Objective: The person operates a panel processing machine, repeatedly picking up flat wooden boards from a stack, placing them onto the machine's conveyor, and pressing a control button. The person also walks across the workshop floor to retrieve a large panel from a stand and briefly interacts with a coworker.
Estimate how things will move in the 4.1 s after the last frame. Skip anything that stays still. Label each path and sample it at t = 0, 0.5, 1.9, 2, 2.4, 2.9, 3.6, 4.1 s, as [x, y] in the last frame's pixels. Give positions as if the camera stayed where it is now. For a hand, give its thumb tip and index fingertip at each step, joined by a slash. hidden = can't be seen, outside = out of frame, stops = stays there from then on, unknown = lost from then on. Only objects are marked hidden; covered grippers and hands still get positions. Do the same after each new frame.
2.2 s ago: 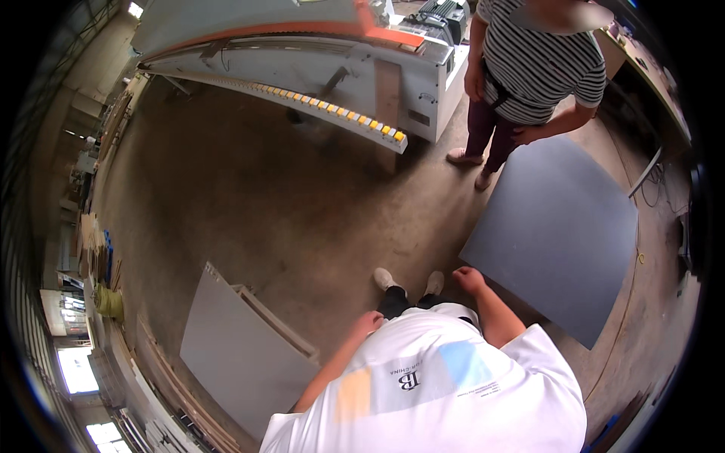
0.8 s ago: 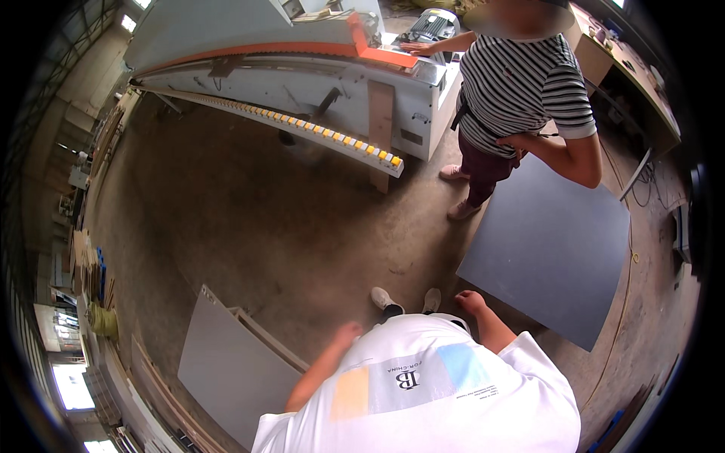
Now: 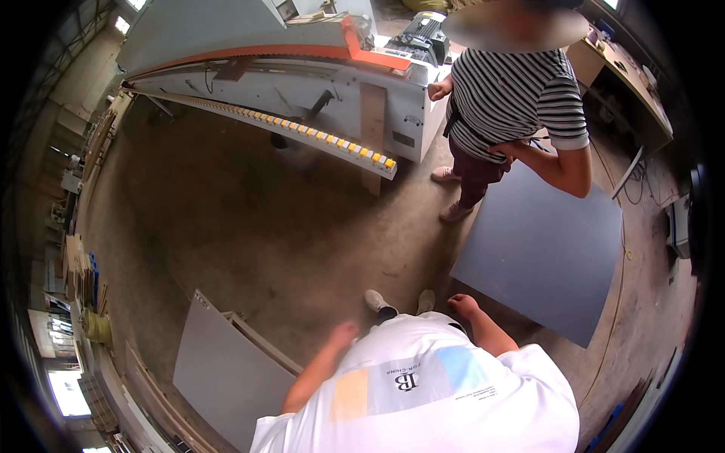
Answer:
left hand: [360, 330]/[358, 328] [360, 333]/[358, 331] [358, 331]/[357, 328] [359, 332]/[357, 329] [360, 338]/[360, 331] [355, 329]/[355, 327] [340, 312]/[340, 310] [343, 309]/[344, 307]

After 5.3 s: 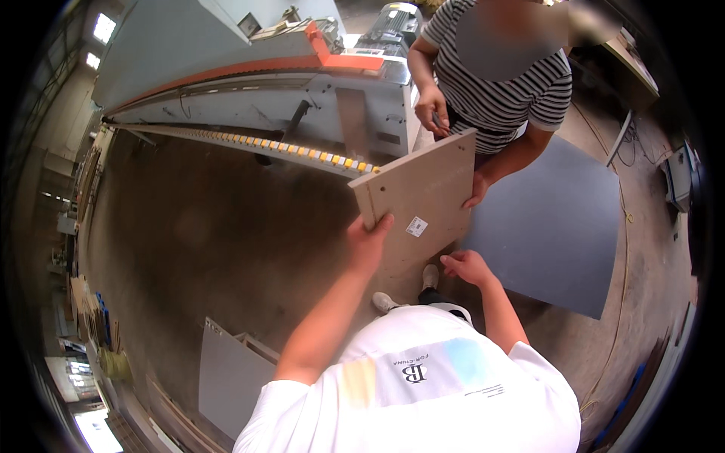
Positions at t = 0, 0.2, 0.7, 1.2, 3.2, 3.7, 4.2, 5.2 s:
small brown board with white label: [419, 210] [399, 232] [273, 328] [281, 324] [393, 341] [418, 327] [423, 337] [470, 319]
thin edge banding strip: hidden hidden [376, 275] [386, 277] [455, 254] [465, 247] [476, 245] [488, 245]
left hand: [392, 216]/[390, 209] [383, 246]/[377, 237] [373, 285]/[367, 277] [378, 295]/[371, 284] [391, 304]/[383, 298] [395, 301]/[389, 292] [394, 299]/[388, 285] [389, 298]/[386, 288]
right hand: [446, 258]/[450, 267] [446, 243]/[447, 247] [386, 271]/[410, 267] [393, 270]/[412, 275] [476, 219]/[476, 246] [449, 245]/[455, 267] [494, 224]/[489, 247] [503, 230]/[488, 238]

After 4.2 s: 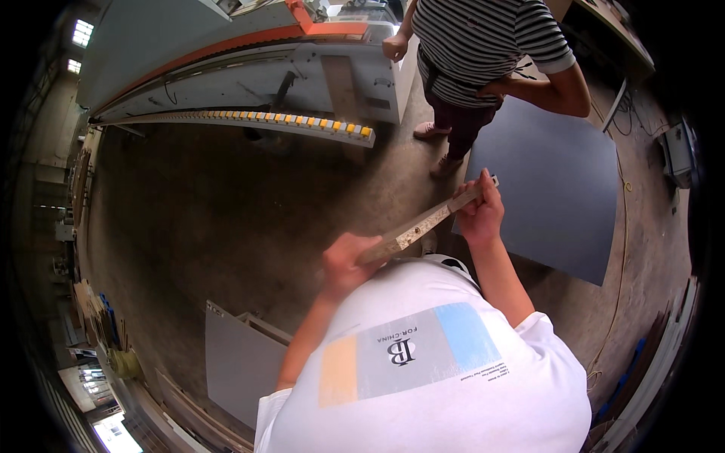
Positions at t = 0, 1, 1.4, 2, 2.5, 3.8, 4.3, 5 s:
thin edge banding strip: [470, 195] [483, 194] [482, 183] [484, 195] [491, 193] [489, 197] [494, 196] [490, 204]
left hand: [388, 257]/[380, 241] [382, 256]/[378, 245] [379, 255]/[374, 245] [382, 258]/[381, 243] [383, 260]/[381, 240] [397, 263]/[393, 248] stops
right hand: [487, 171]/[484, 196] [497, 178]/[482, 187] [471, 185]/[450, 193] [500, 177]/[482, 182] [499, 180]/[478, 180] [497, 188]/[486, 188] [488, 190]/[475, 192] [498, 192]/[489, 193]

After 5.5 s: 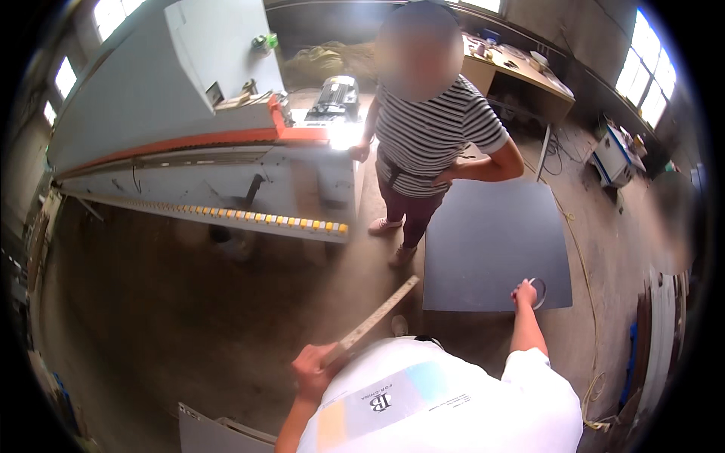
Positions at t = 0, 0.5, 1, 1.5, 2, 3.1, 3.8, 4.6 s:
small brown board with white label: [365, 326] [278, 361] [250, 395] [239, 415] [155, 376] [103, 327] [71, 288] [65, 283]
thin edge banding strip: [539, 292] [408, 310] [324, 294] [173, 276] hidden hidden hidden hidden
left hand: [348, 356]/[339, 347] [275, 376]/[266, 375] [259, 406]/[260, 415] [245, 420]/[250, 427] [158, 382]/[160, 389] [102, 329]/[104, 334] [71, 290]/[71, 295] [64, 283]/[66, 287]
right hand: [521, 280]/[516, 288] [414, 313]/[413, 318] [323, 301]/[323, 302] [173, 277]/[179, 276] [186, 287]/[190, 285] [109, 255]/[113, 256] [82, 245]/[84, 245] [75, 238]/[77, 238]

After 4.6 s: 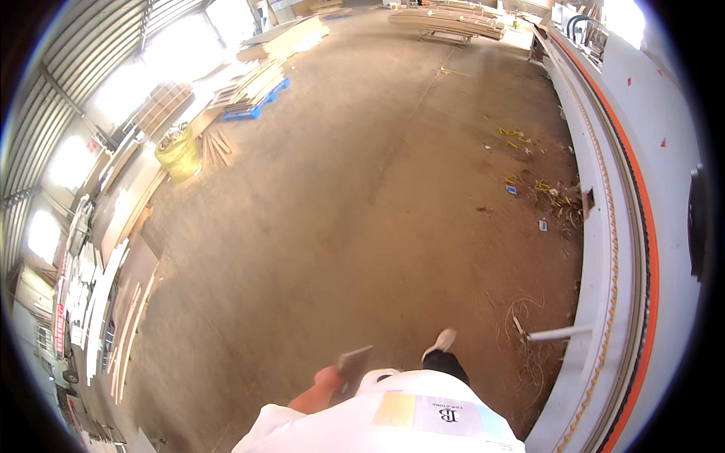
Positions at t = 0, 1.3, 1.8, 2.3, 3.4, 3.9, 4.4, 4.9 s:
small brown board with white label: [350, 371] [427, 146] [459, 75] [483, 41] [491, 20] [502, 24] [508, 24] [514, 23]
left hand: [345, 377]/[339, 376] [422, 147]/[416, 149] [452, 74]/[446, 75] [472, 39]/[470, 39] [488, 25]/[487, 25] [499, 21]/[498, 21] [502, 17]/[501, 18] [507, 17]/[507, 18]
right hand: [482, 401]/[479, 405] [514, 166]/[513, 172] [509, 88]/[510, 92] [501, 43]/[503, 42] [489, 18]/[488, 14] [510, 29]/[512, 26] [520, 30]/[521, 34] [524, 29]/[523, 31]

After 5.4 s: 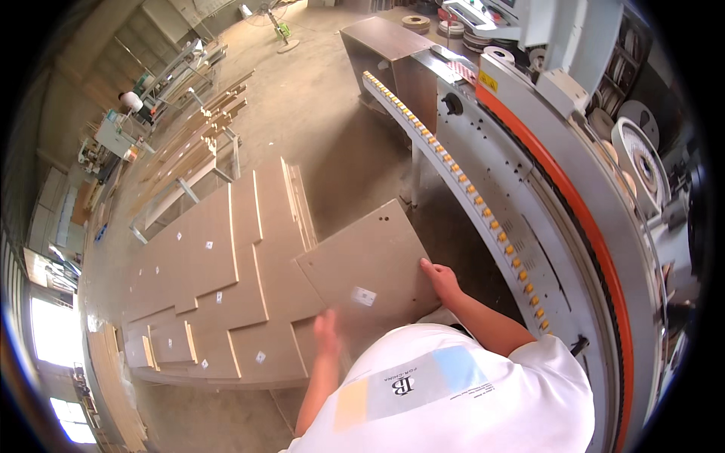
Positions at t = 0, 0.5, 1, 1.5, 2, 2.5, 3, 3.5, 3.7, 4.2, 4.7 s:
small brown board with white label: [368, 277] [355, 166] [377, 92] [415, 82] [428, 95] [429, 93] [425, 91] [432, 86] [435, 86] [443, 97] [466, 139]
left hand: [330, 310]/[331, 306] [319, 189]/[324, 196] [342, 98]/[345, 104] [389, 74]/[389, 82] [438, 32]/[442, 29] outside [433, 46]/[440, 44] [399, 78]/[408, 74] [404, 76]/[413, 73] [413, 84]/[422, 81] [425, 94]/[434, 95]
right hand: [426, 264]/[424, 276] [393, 169]/[396, 177] [398, 113]/[398, 121] [419, 99]/[420, 108] [424, 113]/[421, 119] [420, 109]/[422, 116] [422, 107]/[419, 112] [433, 111]/[433, 116] [434, 115]/[434, 119] [444, 128]/[444, 133] [462, 157]/[462, 166]

